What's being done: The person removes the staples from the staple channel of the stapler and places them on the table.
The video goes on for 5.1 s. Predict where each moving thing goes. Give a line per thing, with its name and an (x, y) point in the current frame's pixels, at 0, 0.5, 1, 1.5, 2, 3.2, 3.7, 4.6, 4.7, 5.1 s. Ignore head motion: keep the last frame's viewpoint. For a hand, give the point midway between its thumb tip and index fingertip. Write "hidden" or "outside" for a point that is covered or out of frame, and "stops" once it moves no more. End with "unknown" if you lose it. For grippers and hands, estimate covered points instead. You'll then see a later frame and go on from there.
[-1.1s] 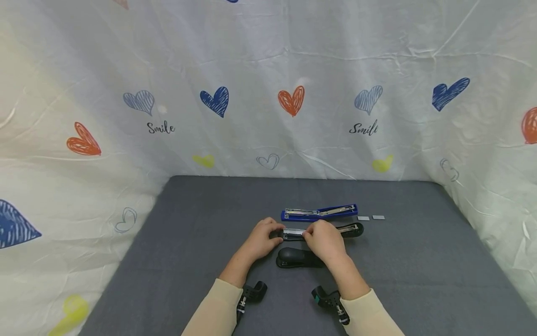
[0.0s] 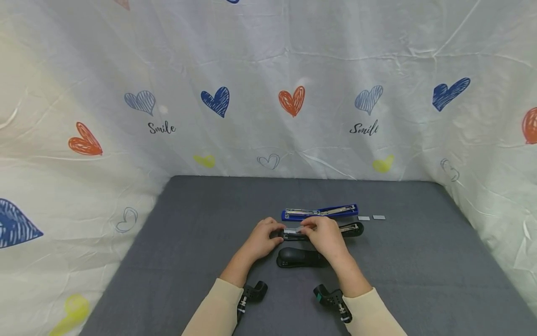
silver staple strip: (297, 229) (306, 223) (316, 218) (335, 215) (351, 214) (372, 225) (365, 235) stops
right hand: (299, 227) (309, 223) (319, 219) (338, 214) (354, 213) (375, 225) (368, 236) (369, 235) (370, 233) (369, 223)

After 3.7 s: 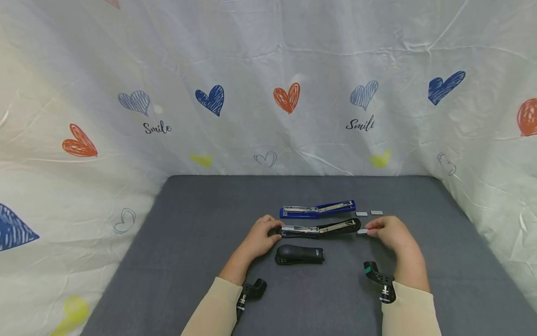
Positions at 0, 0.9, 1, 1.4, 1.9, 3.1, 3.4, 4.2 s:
right hand: (366, 231) (367, 231) (367, 229) (366, 219) (346, 212) (292, 233) (291, 233) (285, 224)

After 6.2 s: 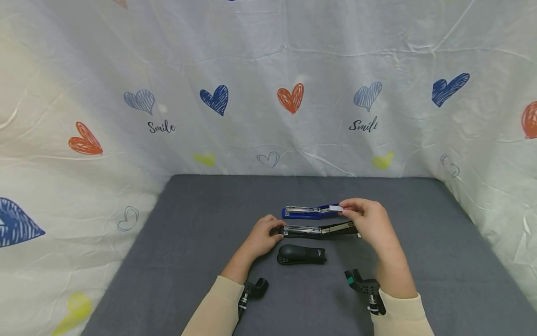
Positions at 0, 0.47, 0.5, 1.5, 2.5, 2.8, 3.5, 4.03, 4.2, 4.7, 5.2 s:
silver staple strip: (336, 208) (351, 207) (353, 207) (380, 221) (380, 234) stops
black stapler: (302, 255) (302, 255) (302, 255) (302, 255) (302, 255) (302, 255) (302, 255) (302, 255) (302, 255) (302, 255) (284, 257)
right hand: (341, 208) (357, 207) (358, 207) (386, 222) (386, 233) (386, 228) (367, 213) (329, 220) (316, 226) (286, 250) (283, 255)

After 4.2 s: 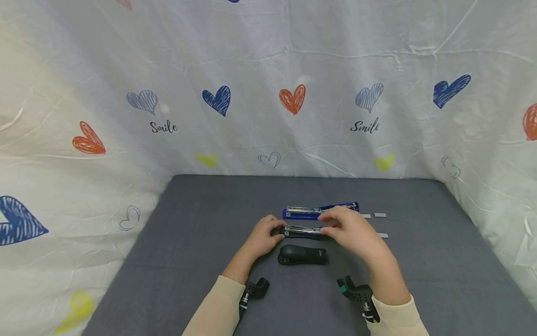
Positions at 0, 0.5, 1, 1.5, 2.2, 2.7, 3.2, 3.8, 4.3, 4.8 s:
black stapler: (303, 255) (303, 255) (286, 256) (284, 256) (300, 255) (311, 255) (320, 255) (323, 256) (322, 256) (316, 258)
left hand: (284, 231) (284, 230) (277, 237) (286, 260) stops
right hand: (318, 226) (287, 250) (284, 255) (283, 256) (290, 246) (312, 242) (337, 242) (357, 252) (346, 248) (320, 245)

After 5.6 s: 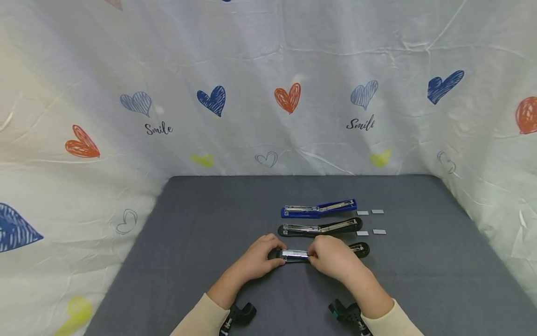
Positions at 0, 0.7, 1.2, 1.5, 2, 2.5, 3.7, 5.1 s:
black stapler: (305, 256) (301, 257) (300, 258) (300, 257) (305, 257) (316, 256) (319, 254) (320, 254)
silver staple strip: (300, 253) (299, 252) (298, 252) (297, 251) (299, 249) (308, 242) (355, 235) (371, 254)
right hand: (307, 260) (304, 259) (302, 257) (298, 252) (301, 249) (311, 244) (357, 238) (371, 256)

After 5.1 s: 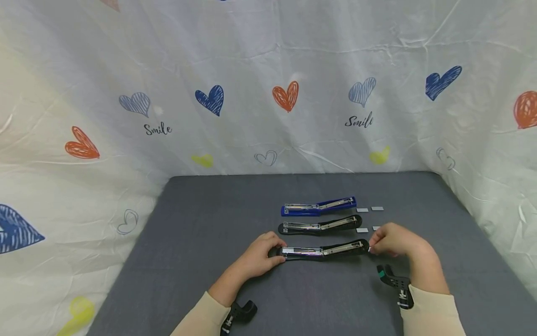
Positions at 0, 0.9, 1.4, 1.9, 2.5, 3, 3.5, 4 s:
black stapler: (320, 252) (320, 252) (319, 252) (320, 252) (318, 253) (294, 257) stops
right hand: (371, 253) (372, 245) (373, 232) (356, 220) (320, 231) (293, 251) (292, 257) (292, 255)

